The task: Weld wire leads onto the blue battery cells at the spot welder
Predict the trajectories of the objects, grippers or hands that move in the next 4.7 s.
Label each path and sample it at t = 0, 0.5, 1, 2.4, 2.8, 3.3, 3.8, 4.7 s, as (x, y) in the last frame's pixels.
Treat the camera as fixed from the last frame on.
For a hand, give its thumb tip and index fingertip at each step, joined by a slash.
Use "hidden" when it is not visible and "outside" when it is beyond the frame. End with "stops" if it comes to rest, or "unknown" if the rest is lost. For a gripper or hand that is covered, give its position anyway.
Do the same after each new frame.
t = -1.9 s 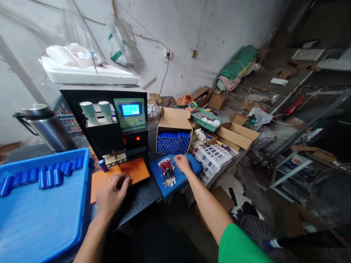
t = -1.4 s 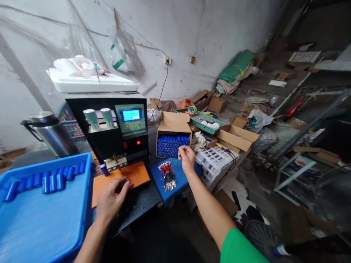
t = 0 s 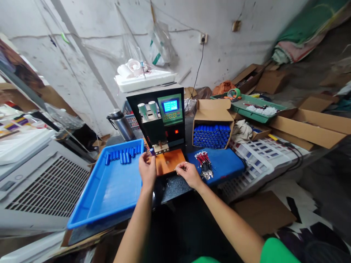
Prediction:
blue battery cell: (152, 153) (165, 156) (164, 156) (163, 157) (164, 157) stops
thin wire lead: (180, 169) (182, 162) (171, 152) (169, 152) (172, 155) (171, 155) (174, 155) (172, 160)
left hand: (155, 156)/(150, 152) (169, 159)/(168, 159) (169, 159)/(168, 156) (167, 159)/(166, 156) (167, 159)/(167, 157) (168, 159)/(167, 157) (169, 159)/(166, 155) (170, 163)/(170, 163)
right hand: (175, 168)/(177, 169) (178, 161)/(179, 163) (168, 152)/(168, 154) (165, 153)/(165, 154) (169, 156)/(171, 159) (168, 157)/(169, 158) (171, 156)/(174, 161) (169, 160)/(171, 161)

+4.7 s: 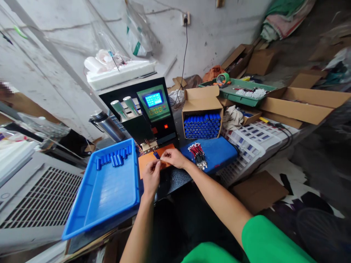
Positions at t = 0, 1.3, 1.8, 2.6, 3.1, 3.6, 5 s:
thin wire lead: (163, 158) (164, 151) (161, 150) stops
left hand: (160, 161)/(161, 161) (159, 156)/(159, 154) stops
right hand: (159, 158)/(162, 159) (162, 151)/(164, 154) (157, 150)/(158, 152) (156, 152)/(157, 154) stops

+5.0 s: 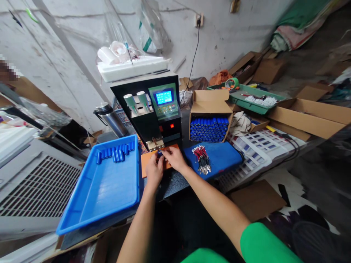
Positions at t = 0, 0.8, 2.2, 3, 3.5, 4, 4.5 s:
blue battery cell: (160, 154) (159, 154) (161, 155) (183, 153) (189, 148) (209, 116) (207, 118)
thin wire lead: (165, 150) (164, 151) (169, 155) (189, 155) (197, 152) hidden hidden
left hand: (162, 156)/(163, 154) (162, 155)/(162, 153) (165, 157)/(162, 154) (182, 155)/(181, 151) (182, 158)/(184, 154) (170, 158)/(168, 154) (171, 158)/(168, 154)
right hand: (161, 150)/(163, 154) (161, 150)/(162, 154) (167, 155)/(168, 155) (186, 153)/(181, 155) (194, 151)/(191, 146) (209, 122)/(208, 115) (208, 119)/(207, 115)

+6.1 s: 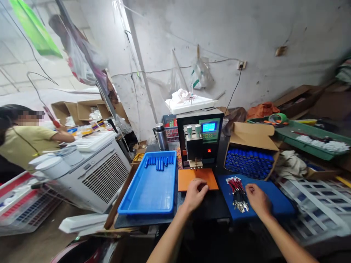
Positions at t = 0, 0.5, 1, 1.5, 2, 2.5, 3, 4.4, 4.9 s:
bunch of blue battery cells: (160, 165) (161, 162) (161, 161) (161, 165) (165, 163) (163, 165) (183, 161) (187, 162) (189, 162)
left hand: (207, 186)/(207, 185) (166, 164)/(166, 158) (168, 164)/(166, 157) (169, 162)/(153, 160) (169, 163)/(162, 158) (168, 160)/(166, 160) (191, 160)/(186, 161) (195, 164)/(190, 158) (196, 165)/(192, 159)

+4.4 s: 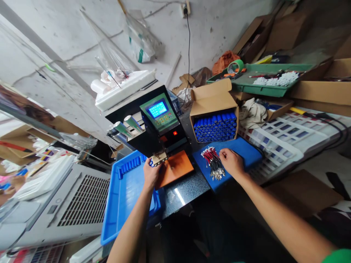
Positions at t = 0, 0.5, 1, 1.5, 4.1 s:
left hand: (162, 161)/(157, 156) (163, 163)/(158, 157) (162, 165)/(155, 158) (160, 167)/(154, 158) (186, 224)/(186, 212)
right hand: (221, 153)/(220, 153) (221, 153)/(220, 153) (221, 154)/(220, 155) (221, 155)/(220, 155) (201, 135)/(205, 137)

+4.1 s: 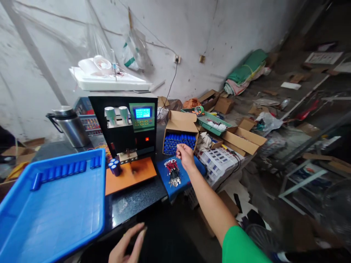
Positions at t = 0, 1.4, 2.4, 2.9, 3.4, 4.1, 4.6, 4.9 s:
thin wire lead: (179, 150) (149, 183) (148, 166) (138, 164) stops
left hand: (142, 230)/(143, 219) (122, 181)/(114, 183) (135, 172)/(133, 169) stops
right hand: (176, 145)/(178, 148) (141, 186)/(143, 190) (142, 167)/(143, 169) (135, 164)/(135, 166) stops

